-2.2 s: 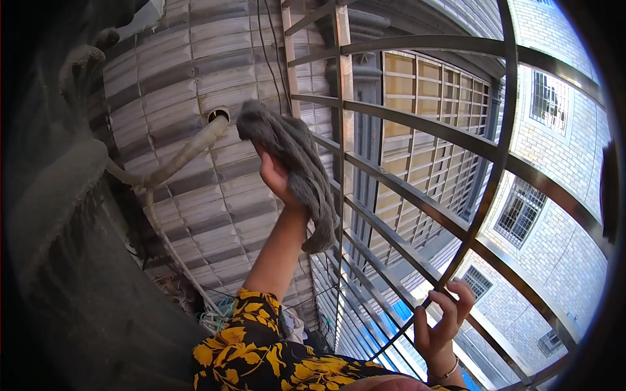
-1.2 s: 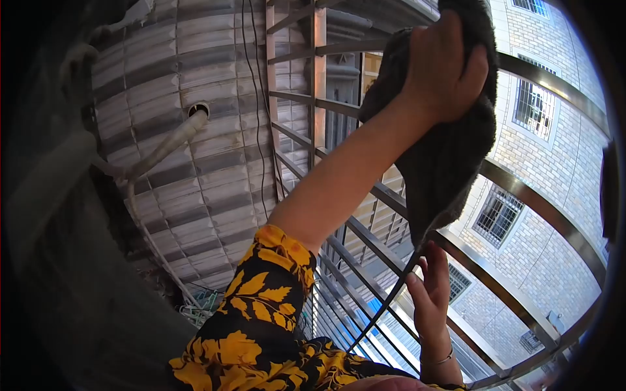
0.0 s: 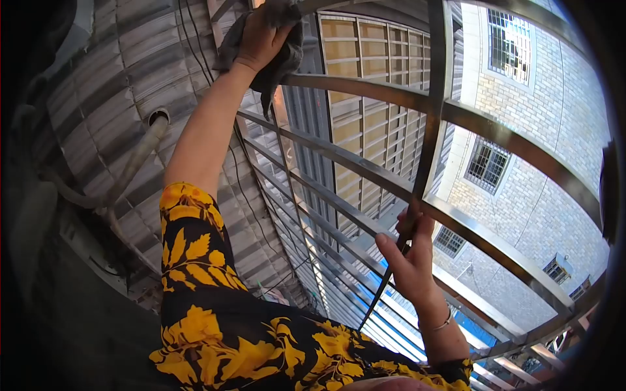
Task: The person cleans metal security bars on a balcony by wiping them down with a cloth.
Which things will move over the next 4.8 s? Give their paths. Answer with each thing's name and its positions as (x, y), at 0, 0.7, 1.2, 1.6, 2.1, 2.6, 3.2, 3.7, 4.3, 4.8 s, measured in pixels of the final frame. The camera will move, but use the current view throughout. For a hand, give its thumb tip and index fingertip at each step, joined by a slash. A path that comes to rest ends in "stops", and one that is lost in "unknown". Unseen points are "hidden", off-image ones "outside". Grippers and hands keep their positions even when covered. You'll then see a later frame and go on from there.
gray cleaning cloth: (274, 54) (257, 76) (400, 162) (301, 119) (385, 165) (316, 160) (287, 166) (320, 200) (323, 209) (343, 253)
left hand: (293, 19)/outside (211, 51)/(219, 35) (407, 84)/(397, 68) (368, 69)/(362, 81) (400, 215)/(393, 162) (323, 140)/(321, 138) (260, 138)/(272, 135) (317, 187)/(312, 178) (316, 192)/(308, 189) (373, 269)/(369, 259)
right hand: (377, 240)/(407, 207) (377, 236)/(406, 200) (378, 237)/(411, 199) (373, 234)/(409, 200) (370, 239)/(410, 202) (372, 236)/(406, 199) (403, 241)/(404, 208) (413, 251)/(411, 204) (404, 246)/(406, 208) (409, 248)/(409, 205)

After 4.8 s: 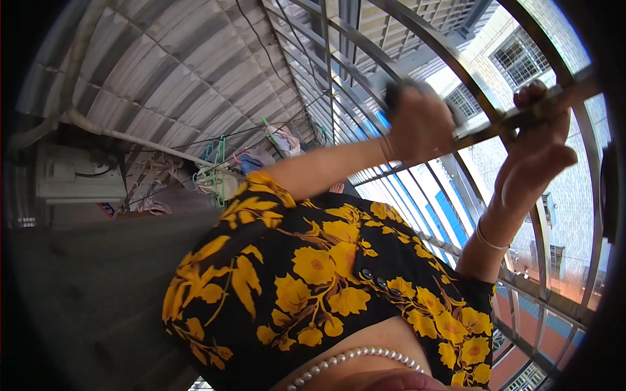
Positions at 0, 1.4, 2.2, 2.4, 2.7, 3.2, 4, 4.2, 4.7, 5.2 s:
gray cleaning cloth: (406, 96) (332, 50) (279, 21) (281, 18) (303, 32) (300, 43) (309, 62) (284, 33) (264, 49) (323, 96)
left hand: (445, 131)/(442, 115) (305, 36)/(309, 41) (272, 11)/(269, 10) (292, 16)/(290, 18) (295, 15)/(289, 17) (302, 33)/(300, 30) (312, 51)/(311, 53) (301, 38)/(300, 38) (283, 45)/(278, 42) (325, 84)/(329, 83)
right hand: (573, 170)/(542, 83) (507, 103)/(542, 79) (512, 93)/(539, 85) (521, 98)/(538, 88) (524, 98)/(539, 92) (527, 97)/(542, 93) (527, 90)/(544, 94) (525, 90)/(542, 92) unknown

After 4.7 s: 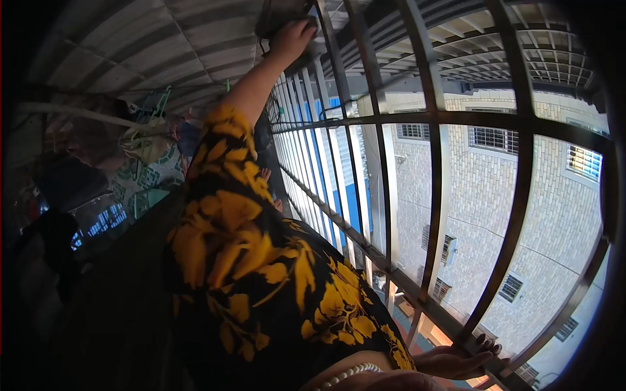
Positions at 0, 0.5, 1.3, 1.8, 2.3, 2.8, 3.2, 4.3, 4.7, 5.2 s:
gray cleaning cloth: (284, 18) (317, 121) (370, 7) (445, 74) (437, 75) outside (573, 68) hidden hidden hidden
left hand: (313, 30)/(309, 19) (329, 109)/(333, 107) (374, 37)/(375, 18) (445, 83)/(460, 67) (481, 123)/(463, 105) outside unknown

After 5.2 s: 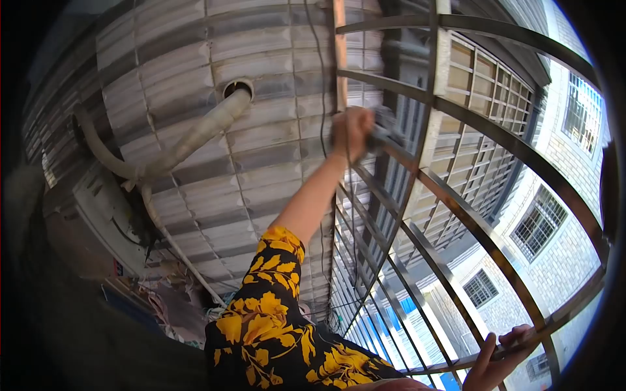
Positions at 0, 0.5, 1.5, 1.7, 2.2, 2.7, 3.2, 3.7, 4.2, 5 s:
gray cleaning cloth: (378, 129) (402, 159) (325, 77) (363, 77) (351, 69) (371, 72) (411, 32) (411, 17) (384, 19) outside
left hand: (372, 116)/(369, 123) (402, 138)/(397, 138) (316, 63)/(316, 70) (357, 53)/(353, 59) (355, 60)/(353, 62) (360, 59)/(356, 59) (411, 26)/outside (412, 33)/(406, 3) (392, 32)/(383, 8) outside

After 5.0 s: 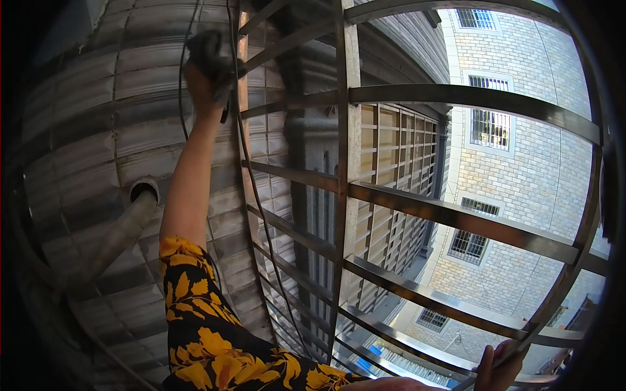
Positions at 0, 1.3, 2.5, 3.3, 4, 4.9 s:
gray cleaning cloth: (212, 61) (297, 35) (361, 29) (360, 75) (340, 100) (340, 192)
left hand: (240, 66)/(224, 52) (333, 28)/outside (368, 7)/outside (352, 74)/(361, 48) (357, 68)/(360, 54) (333, 200)/(345, 178)
right hand: (491, 345)/(507, 342) (493, 347)/(522, 330) (488, 353)/(516, 331) (477, 360)/(508, 345) (484, 353)/(509, 343) (484, 354)/(515, 334)

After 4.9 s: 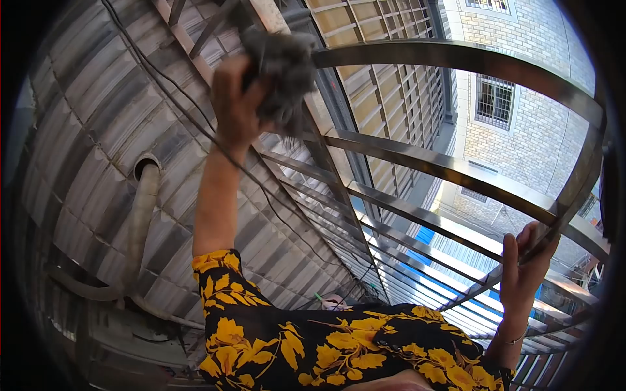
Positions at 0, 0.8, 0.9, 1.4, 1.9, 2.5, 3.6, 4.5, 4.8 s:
gray cleaning cloth: (281, 73) (320, 120) (311, 101) (306, 116) (328, 165) (342, 190) (353, 222) (367, 219) (371, 227)
left hand: (280, 84)/(275, 58) (328, 138)/(316, 117) (326, 121)/(313, 99) (325, 123)/(309, 106) (348, 180)/(336, 160) (352, 199)/(350, 182) (368, 233)/(370, 220) (366, 219)/(374, 206) (370, 239)/(371, 227)
right hand: (511, 237)/(544, 217) (511, 234)/(526, 229) (511, 233)/(526, 229) (511, 233)/(529, 225) (508, 234)/(526, 229) stops

